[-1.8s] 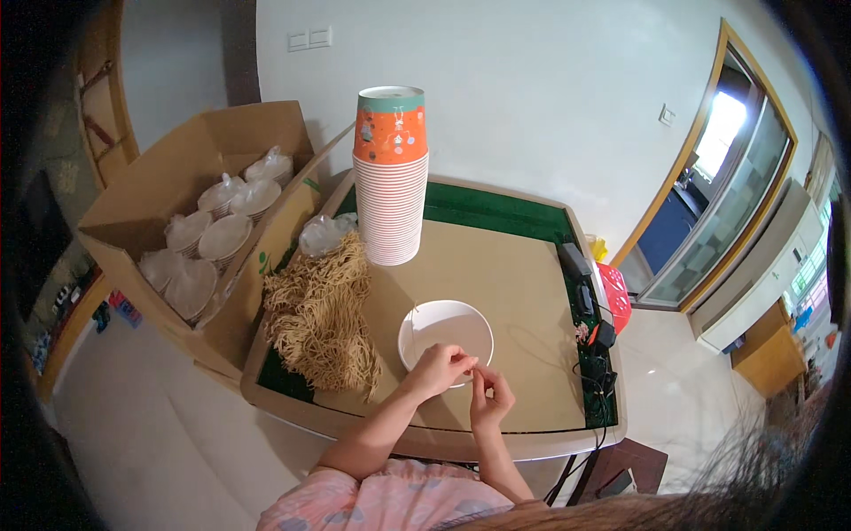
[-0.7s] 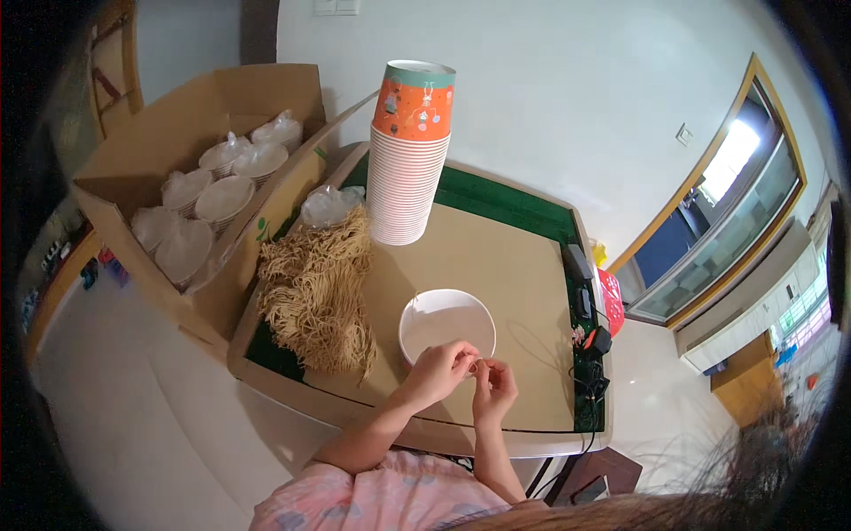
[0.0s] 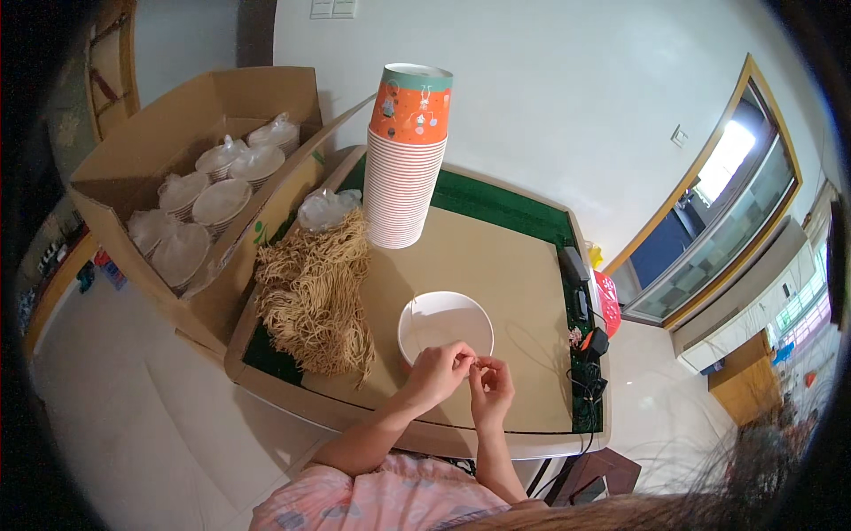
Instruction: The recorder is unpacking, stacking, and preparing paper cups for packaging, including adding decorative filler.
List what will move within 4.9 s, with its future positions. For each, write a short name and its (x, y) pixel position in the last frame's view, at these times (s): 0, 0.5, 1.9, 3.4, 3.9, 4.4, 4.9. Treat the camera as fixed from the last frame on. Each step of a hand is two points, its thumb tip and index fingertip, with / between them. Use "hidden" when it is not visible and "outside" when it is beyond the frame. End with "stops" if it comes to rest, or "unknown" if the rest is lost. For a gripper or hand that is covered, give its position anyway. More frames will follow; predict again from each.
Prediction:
orange paper bucket cup: (445, 329) (445, 329) (451, 336) (441, 326) (453, 347) (454, 334) (501, 246)
tan twine handle string: (475, 360) (472, 363) (470, 362) (478, 364) (491, 298) (518, 282) (536, 271)
left hand: (471, 360)/(470, 356) (469, 357)/(466, 352) (465, 359)/(467, 352) (482, 346)/(477, 349) (482, 299)/(492, 279) (412, 299)/(412, 303) (467, 268)/(465, 266)
right hand: (476, 367)/(480, 364) (473, 366)/(477, 364) (474, 368)/(475, 367) (484, 368)/(489, 367) (497, 313)/(499, 308) (492, 322)/(488, 328) (537, 271)/(531, 269)

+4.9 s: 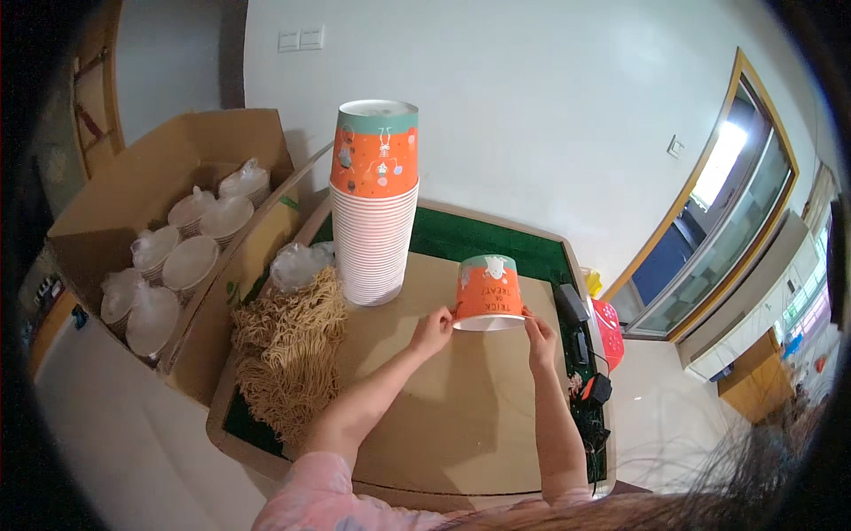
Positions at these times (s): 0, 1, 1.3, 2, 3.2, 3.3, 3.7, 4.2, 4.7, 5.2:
orange paper bucket cup: (488, 293) (490, 321) stops
orange paper bucket cup: (375, 150) (375, 150) (373, 146) (368, 125) (431, 407) stops
tan twine handle string: (528, 317) hidden hidden (523, 350) stops
tan twine handle string: hidden hidden hidden hidden hidden hidden (327, 477) (405, 485) (427, 475) (428, 470)
left hand: (452, 320)/(450, 317) (336, 161)/(319, 146) (349, 130)/(337, 121) (344, 109)/(342, 103) (282, 375)/(280, 381) (282, 378)/(280, 386) (400, 493)/(402, 487) (399, 488)/(399, 490) (388, 484)/(388, 485) (404, 467)/(401, 465)
right hand: (530, 317)/(523, 314) (444, 212)/(446, 180) (407, 202)/(411, 150) (414, 185)/(420, 131) (489, 415)/(498, 392) (489, 428)/(493, 410) (402, 475)/(386, 472) (412, 478)/(402, 483) (476, 460)/(468, 465) (491, 454)/(482, 434)

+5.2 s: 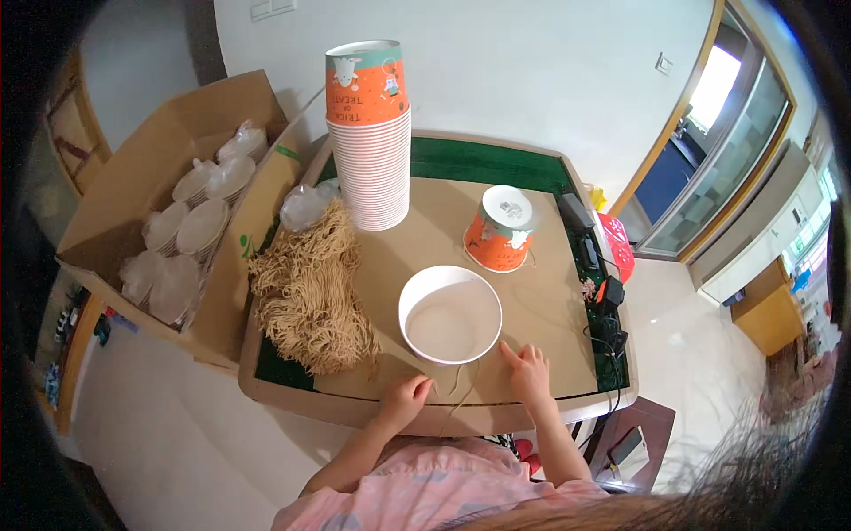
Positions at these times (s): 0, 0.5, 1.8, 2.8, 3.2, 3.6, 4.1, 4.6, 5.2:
orange paper bucket cup: (451, 315) (451, 315) (451, 315) (445, 301) (440, 304) (431, 310) (426, 328) stops
tan twine handle string: (456, 386) (457, 379) (446, 398) (465, 384) (464, 382) (471, 369) (470, 332) (471, 342) (479, 328)
left hand: (433, 386)/(430, 384) (431, 385)/(428, 384) (437, 395)/(437, 391) (465, 342)/(470, 334) (468, 335)/(469, 332) (461, 327)/(460, 326) (472, 336)/(465, 299) (468, 324)/(466, 299) (475, 330)/(473, 330)
right hand: (516, 365)/(504, 346) (547, 314)/(545, 296) (447, 398)/(448, 383) (479, 341)/(475, 341) (479, 339)/(475, 339) (490, 342)/(489, 333) (476, 334)/(483, 311) (476, 330)/(483, 313) (488, 322)/(491, 314)

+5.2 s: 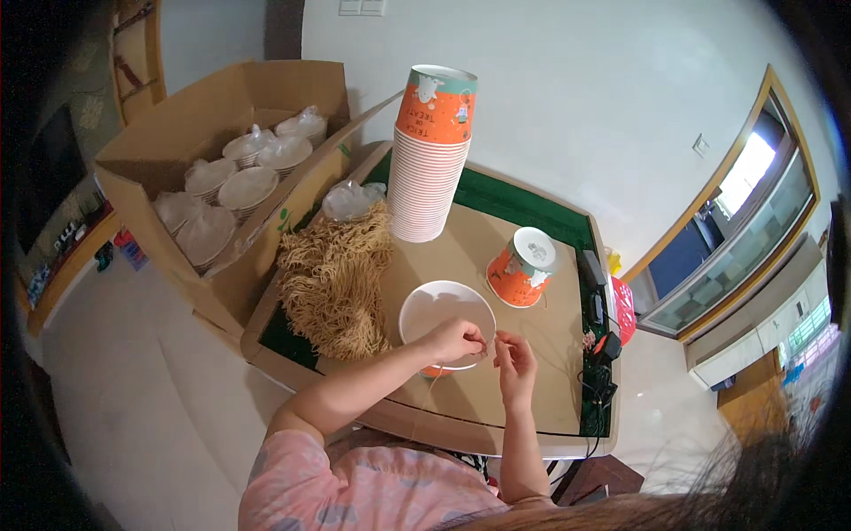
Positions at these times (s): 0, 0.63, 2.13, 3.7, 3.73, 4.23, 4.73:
tan twine handle string: (487, 348) (470, 357) (492, 374) (489, 374) (488, 374) (489, 375) (476, 364)
left hand: (482, 350)/(480, 350) (483, 344)/(471, 354) (492, 373)/(490, 371) (483, 373)/(483, 369) (483, 373)/(483, 369) (485, 377)/(484, 373) (472, 363)/(469, 360)
right hand: (497, 344)/(501, 337) (472, 366)/(475, 361) (492, 377)/(492, 377) (494, 377)/(490, 378) (494, 377)/(489, 378) (492, 378)/(485, 378) (473, 376)/(484, 357)

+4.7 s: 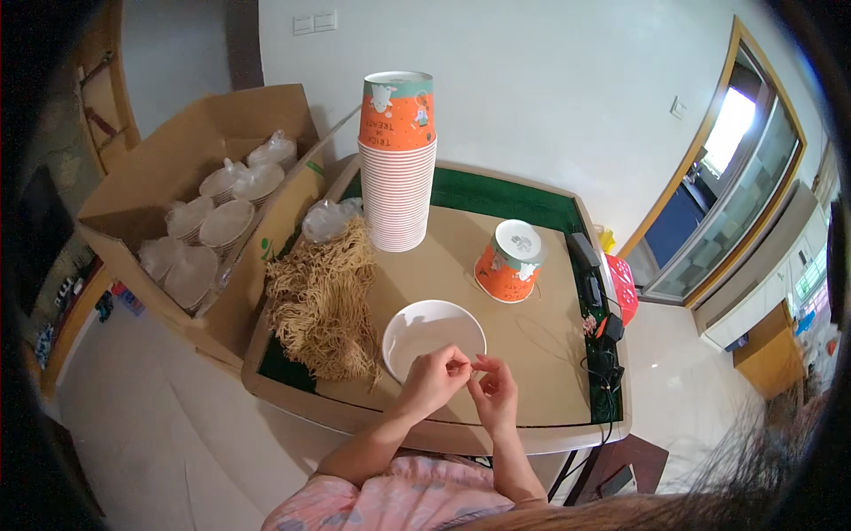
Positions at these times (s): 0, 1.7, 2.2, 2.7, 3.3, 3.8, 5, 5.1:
orange paper bucket cup: (433, 341) (433, 341) (433, 341) (433, 341) (439, 341) (475, 327) (464, 320) (465, 320)
tan twine handle string: (471, 368) (472, 372) (473, 370) (477, 368) (474, 367) (487, 325) (462, 374) (467, 376)
left hand: (467, 368)/(463, 365) (469, 376)/(463, 372) (466, 369)/(465, 365) (472, 365)/(464, 364) (462, 358)/(466, 362) (449, 336)/(470, 327) (444, 360)/(451, 342) (439, 357)/(445, 342)
right hand: (470, 380)/(479, 360) (478, 377)/(480, 375) (477, 375)/(480, 373) (479, 373)/(482, 371) (483, 375)/(486, 372) (490, 352)/(483, 349) (492, 383)/(491, 381) (488, 382)/(489, 377)

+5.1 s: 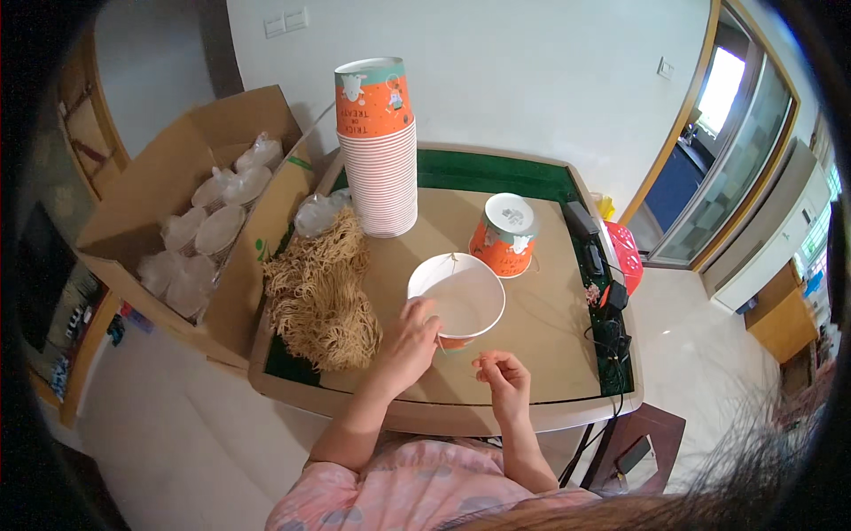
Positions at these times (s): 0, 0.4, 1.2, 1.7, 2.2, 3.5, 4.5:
left hand: (434, 340)/(439, 324) (463, 367)/(485, 338) (450, 343)/(450, 335) (467, 361)/(467, 354) (453, 332)/(461, 325) (462, 357)/(464, 349) (467, 348)/(459, 344)
right hand: (487, 361)/(487, 356) (481, 375)/(493, 355) (484, 358)/(486, 362) (483, 360)/(485, 362) (469, 356)/(471, 360) stops

